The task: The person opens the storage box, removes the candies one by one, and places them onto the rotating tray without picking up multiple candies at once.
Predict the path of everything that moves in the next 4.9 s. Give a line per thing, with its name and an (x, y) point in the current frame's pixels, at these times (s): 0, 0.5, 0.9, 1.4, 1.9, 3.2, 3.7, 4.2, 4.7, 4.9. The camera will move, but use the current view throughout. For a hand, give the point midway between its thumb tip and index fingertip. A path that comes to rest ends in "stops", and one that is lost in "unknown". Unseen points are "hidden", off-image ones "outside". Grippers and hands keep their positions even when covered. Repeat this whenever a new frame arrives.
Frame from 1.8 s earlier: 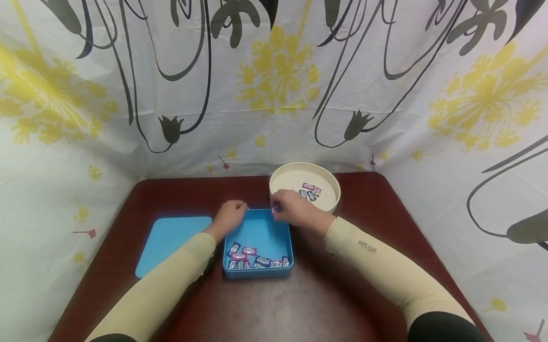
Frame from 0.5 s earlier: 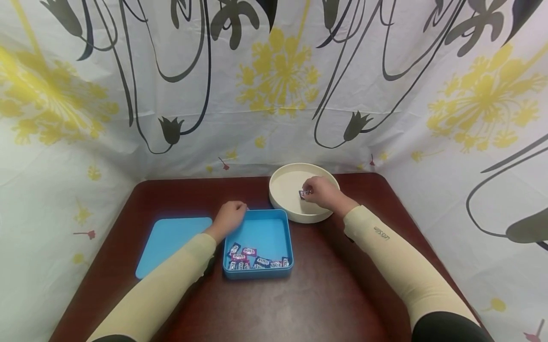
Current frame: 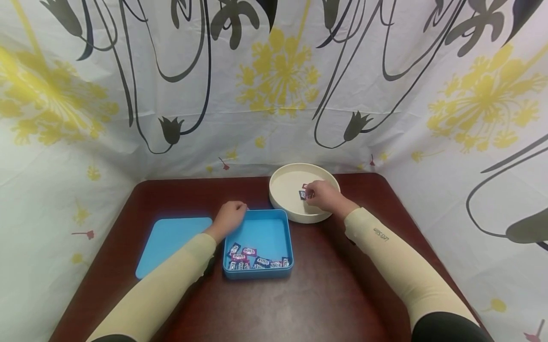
right hand: (313, 200) (312, 206) (310, 206) (309, 205) (303, 200) (251, 251) (250, 254) (254, 253) (258, 251) (259, 249)

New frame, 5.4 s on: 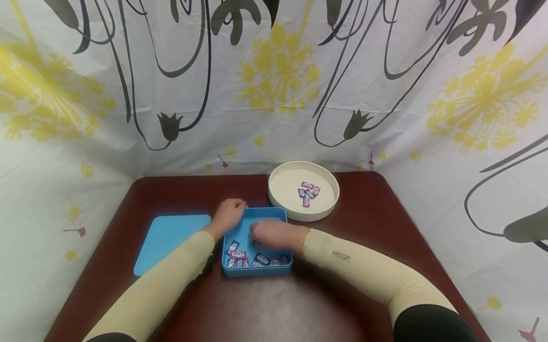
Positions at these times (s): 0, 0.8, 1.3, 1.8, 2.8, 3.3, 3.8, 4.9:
pink wrapped candy: (256, 244) (258, 241) (261, 226) (283, 192) hidden hidden hidden hidden
right hand: (258, 247) (258, 246) (262, 229) (284, 197) (299, 171) (302, 166) (301, 172) (303, 178)

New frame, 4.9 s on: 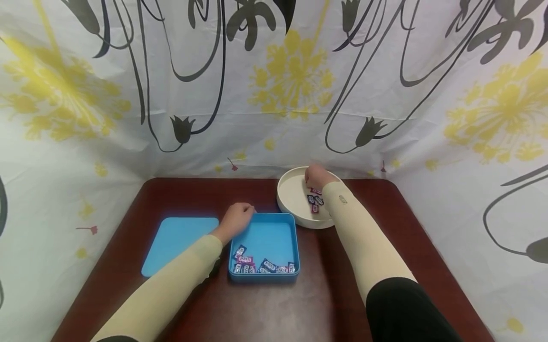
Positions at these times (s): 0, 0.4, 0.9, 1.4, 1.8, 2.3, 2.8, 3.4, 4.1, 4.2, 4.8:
right hand: (312, 184) (311, 182) (308, 180) (294, 192) (278, 214) (272, 257) (271, 266) (270, 266) stops

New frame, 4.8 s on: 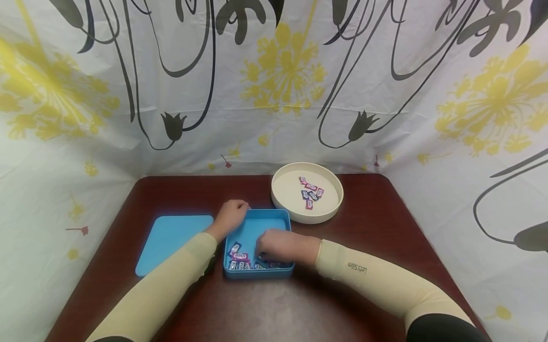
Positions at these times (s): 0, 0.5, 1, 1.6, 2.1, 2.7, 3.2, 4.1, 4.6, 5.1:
dark blue wrapped candy: (261, 257) (261, 257) (263, 249) (272, 224) (287, 202) (298, 181) (298, 174) (302, 185) (302, 187) hidden
right hand: (262, 260) (262, 259) (264, 250) (273, 225) (291, 201) (302, 181) (302, 174) (307, 183) stops

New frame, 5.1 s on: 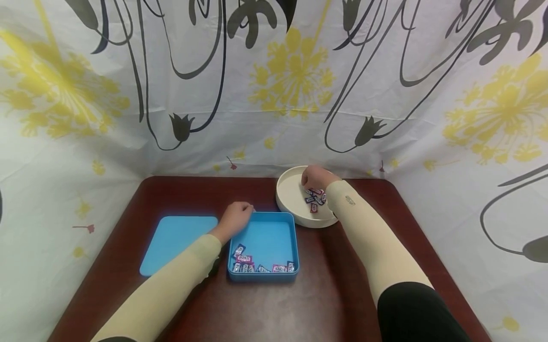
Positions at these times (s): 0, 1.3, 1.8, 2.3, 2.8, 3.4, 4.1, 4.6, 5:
pink wrapped candy: (279, 269) (279, 269) (279, 269) (279, 269) hidden hidden hidden (276, 238) (280, 230)
right hand: (309, 188) (290, 212) (278, 255) (279, 270) (274, 268) (274, 264) (273, 258) (278, 241) (283, 232)

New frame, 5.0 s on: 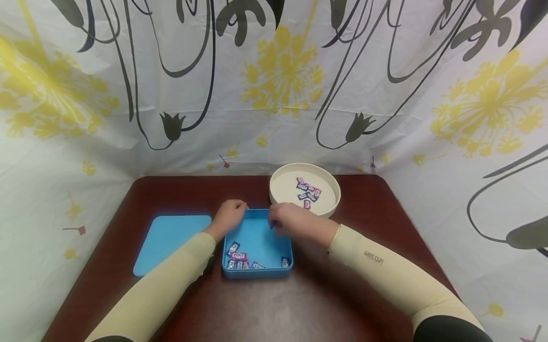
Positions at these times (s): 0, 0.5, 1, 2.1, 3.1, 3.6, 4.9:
pink wrapped candy: (273, 227) (288, 202) (306, 195) (314, 200) (316, 205) stops
right hand: (276, 228) (293, 204) (310, 196) (320, 205) (312, 202) (289, 218) (282, 263)

